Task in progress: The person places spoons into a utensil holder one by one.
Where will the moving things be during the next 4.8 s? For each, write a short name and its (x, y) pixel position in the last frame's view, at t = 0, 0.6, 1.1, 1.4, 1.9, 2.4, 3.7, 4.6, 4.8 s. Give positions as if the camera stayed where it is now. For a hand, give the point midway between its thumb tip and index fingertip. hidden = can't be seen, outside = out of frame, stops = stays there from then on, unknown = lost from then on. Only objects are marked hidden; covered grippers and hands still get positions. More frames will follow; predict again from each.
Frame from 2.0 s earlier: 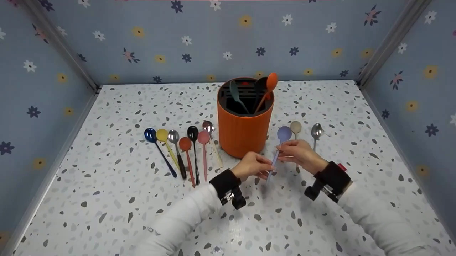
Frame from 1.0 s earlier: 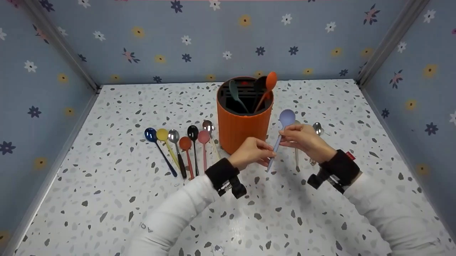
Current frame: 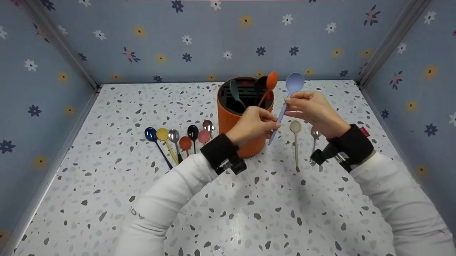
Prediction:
lavender plastic spoon: (286, 105) (287, 83) (291, 65) (293, 65) (287, 70) (282, 74) (266, 94) stops
left hand: (274, 121) (273, 102) (272, 89) (271, 87) (268, 88) (264, 90) (258, 116) (264, 152) (265, 156)
right hand: (281, 97) (282, 76) (286, 61) (287, 60) (284, 64) (281, 69) (290, 112) (293, 129) (294, 131)

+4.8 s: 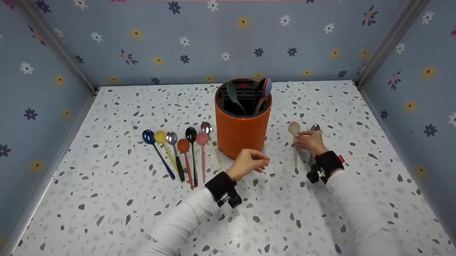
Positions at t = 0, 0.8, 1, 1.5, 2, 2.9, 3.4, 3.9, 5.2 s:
beige plastic spoon: (295, 145) (292, 143) (291, 144) (291, 146) (286, 148) (272, 159) (270, 159) (270, 158) (275, 142)
left hand: (263, 158) (262, 164) (262, 165) (261, 166) (259, 167) (261, 169) (263, 171) (262, 170) (264, 156)
right hand: (292, 132) (289, 139) (286, 140) (286, 142) (281, 145) (268, 153) (266, 154) (266, 152) (271, 136)

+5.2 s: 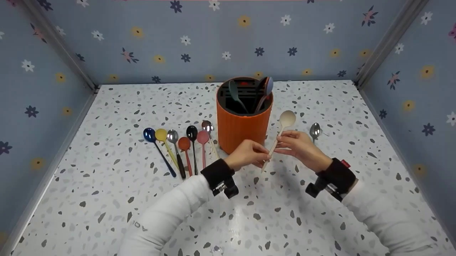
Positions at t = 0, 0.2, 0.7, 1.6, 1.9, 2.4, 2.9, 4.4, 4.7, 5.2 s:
beige plastic spoon: (277, 139) (278, 136) (281, 120) (285, 88) (286, 80) (286, 70) (282, 71) (264, 100) stops
left hand: (265, 154) (266, 149) (267, 136) (268, 110) (267, 102) (267, 92) (265, 90) (237, 110) (225, 117) (199, 126)
right hand: (272, 134) (273, 129) (277, 114) (279, 87) (279, 78) (280, 69) (277, 70) (273, 119) (271, 127) (268, 138)

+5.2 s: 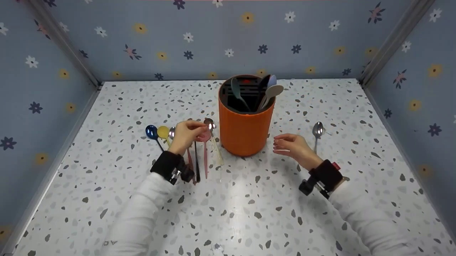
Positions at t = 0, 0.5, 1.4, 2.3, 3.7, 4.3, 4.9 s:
steel spoon with dark brown handle: (173, 133) (173, 133) (179, 152) (180, 151) (199, 158) (212, 162) (222, 159)
left hand: (201, 124) (181, 130) (174, 142) (173, 144) (193, 151) (207, 155) (216, 152)
right hand: (270, 136) (269, 144) (262, 154) (258, 161) (243, 169) (232, 173) (225, 173)

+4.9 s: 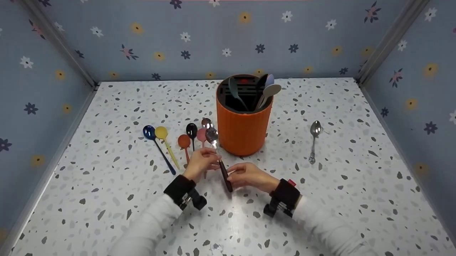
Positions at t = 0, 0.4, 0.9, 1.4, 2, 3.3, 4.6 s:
steel spoon with dark brown handle: (219, 159) (222, 155) (224, 143) (227, 126) (233, 102) (224, 66) hidden
left hand: (214, 152) (216, 147) (219, 136) (221, 120) (227, 95) (219, 60) (202, 78)
right hand: (223, 173) (223, 170) (225, 160) (227, 146) (231, 123) (223, 89) (230, 97)

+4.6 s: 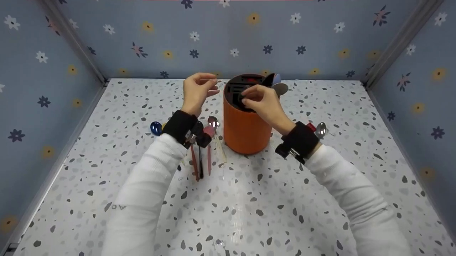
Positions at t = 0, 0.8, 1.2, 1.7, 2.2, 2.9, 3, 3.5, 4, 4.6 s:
red-orange plastic spoon: (194, 156) (194, 156) (194, 156) (194, 156) (195, 154) (198, 151) (199, 151) (214, 150) (227, 150) (229, 150)
left hand: (210, 76) (192, 108) (191, 120) (186, 131) (186, 142) (189, 144) (190, 145) (204, 143) (217, 143) (218, 142)
right hand: (238, 95) (235, 132) (236, 143) (237, 152) (239, 156) (236, 162) (235, 163) (229, 166) stops

